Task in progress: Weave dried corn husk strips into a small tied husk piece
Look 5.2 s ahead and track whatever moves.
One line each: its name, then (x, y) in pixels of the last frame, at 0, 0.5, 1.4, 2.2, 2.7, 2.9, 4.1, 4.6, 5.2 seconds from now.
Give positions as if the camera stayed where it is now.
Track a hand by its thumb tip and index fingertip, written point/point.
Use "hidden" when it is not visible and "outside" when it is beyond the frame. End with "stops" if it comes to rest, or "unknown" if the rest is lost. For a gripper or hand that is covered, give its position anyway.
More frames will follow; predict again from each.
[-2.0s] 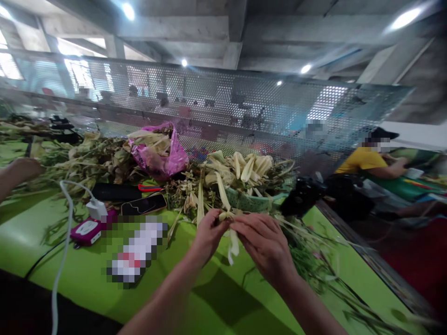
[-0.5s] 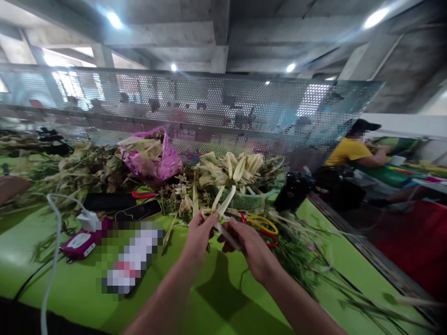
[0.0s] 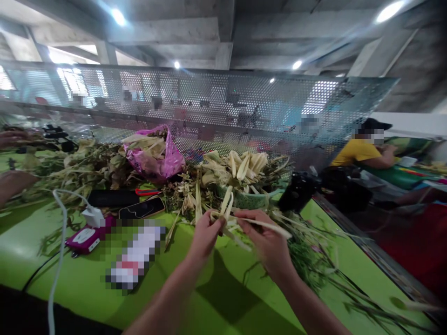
woven corn husk strips: (225, 218) (226, 217) (234, 222) (232, 226) (227, 223) (228, 226) (234, 226) (233, 226) (230, 214)
left hand: (226, 218)/(222, 222) (227, 216)/(223, 223) (247, 236)/(243, 231) (236, 233)/(237, 235) (231, 230)/(226, 233) (229, 234)/(225, 236) (227, 237)/(241, 234) (241, 231)/(245, 234) (229, 221)/(233, 223)
right hand: (240, 221)/(237, 216) (236, 233)/(222, 221) (236, 222)/(229, 223) (258, 207)/(249, 205) (239, 225)/(237, 225) (237, 227)/(233, 228) (243, 219)/(240, 219) (238, 223)/(233, 223) (237, 220)/(240, 226)

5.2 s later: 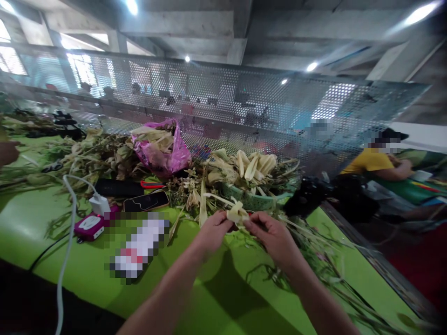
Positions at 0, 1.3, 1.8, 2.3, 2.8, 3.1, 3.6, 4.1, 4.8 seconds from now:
woven corn husk strips: (237, 214) (247, 211) (239, 215) (237, 216) (249, 226) (249, 224) (255, 239) (237, 219) (244, 224)
right hand: (245, 220)/(246, 227) (255, 213)/(254, 213) (247, 217)/(241, 214) (253, 216)/(247, 217) (259, 212)/(257, 212) (266, 209)/(269, 219) (252, 217)/(254, 221) (239, 227)/(246, 236) (250, 219)/(246, 217)

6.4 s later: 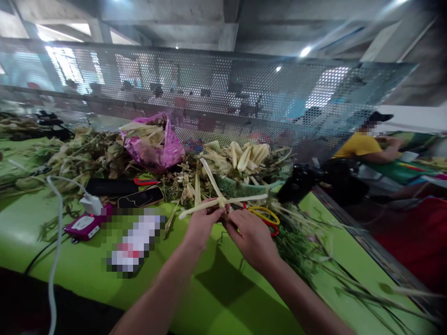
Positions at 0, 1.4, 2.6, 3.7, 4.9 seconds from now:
woven corn husk strips: (223, 202) (229, 212) (241, 224) (238, 214) (224, 205)
left hand: (228, 209)/(223, 202) (227, 206)/(225, 214) (249, 236)/(248, 242) (238, 217)/(235, 220) (227, 206)/(228, 200)
right hand: (226, 222)/(230, 229) (255, 198)/(243, 206) (236, 215)/(239, 217) (245, 203)/(243, 208) (227, 220)/(232, 222)

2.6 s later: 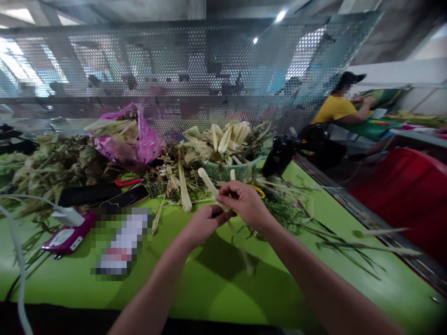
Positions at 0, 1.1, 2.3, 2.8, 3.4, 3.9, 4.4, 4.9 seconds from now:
woven corn husk strips: (225, 205) (221, 196) (207, 189) (205, 190) (212, 192) (219, 197) (223, 200) (211, 192)
left hand: (234, 215)/(234, 220) (220, 198)/(218, 202) (208, 190)/(210, 184) (205, 190)/(203, 185) (208, 191)/(209, 188) (218, 201)/(217, 199) (229, 209)/(222, 211) (213, 195)/(210, 191)
right hand: (218, 197)/(222, 198) (226, 183)/(226, 189) (211, 203)/(217, 205) (214, 204)/(218, 208) (221, 187)/(221, 189) (223, 187)/(225, 186) (220, 192)/(225, 195) (214, 198)/(212, 195)

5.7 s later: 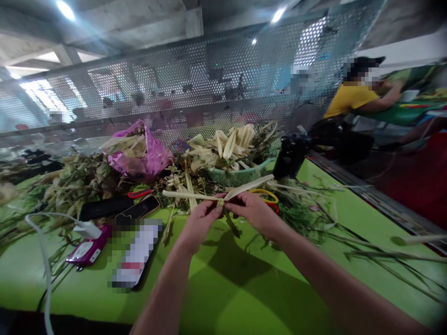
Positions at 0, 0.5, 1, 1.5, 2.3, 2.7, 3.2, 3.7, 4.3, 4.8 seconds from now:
left hand: (225, 208)/(228, 198) (223, 205)/(223, 207) (224, 205)/(227, 201) (222, 204)/(222, 203) (217, 201)/(217, 208) (218, 202)/(217, 209) (219, 203)/(217, 210) (221, 204)/(219, 207) (219, 203)/(220, 206) (225, 208)/(225, 209)
right hand: (224, 206)/(219, 201) (225, 203)/(229, 201) (226, 200)/(230, 203) (223, 201)/(225, 203) (223, 209)/(223, 207) (226, 208)/(226, 209) (226, 208)/(227, 210) (226, 205)/(225, 207) (222, 203)/(218, 204) (226, 199)/(225, 199)

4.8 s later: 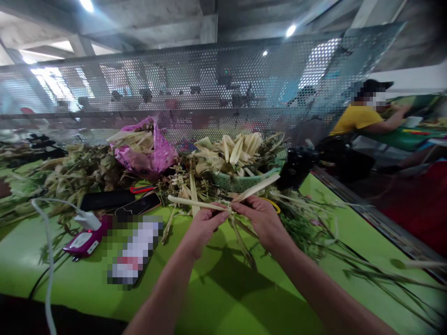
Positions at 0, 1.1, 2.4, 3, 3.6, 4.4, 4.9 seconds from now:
woven corn husk strips: (229, 208) (227, 208) (213, 202) (214, 203) (209, 202) (221, 208) (213, 205)
left hand: (230, 213)/(229, 214) (231, 212)/(233, 209) (213, 202)/(213, 203) (214, 202)/(211, 204) (210, 200)/(206, 203) (220, 202)/(218, 209) (214, 203)/(210, 205)
right hand: (232, 204)/(230, 204) (229, 207)/(227, 209) (232, 208)/(229, 204) (225, 214)/(225, 214) (228, 215)/(224, 214) (234, 211)/(232, 211) (232, 215)/(224, 210)

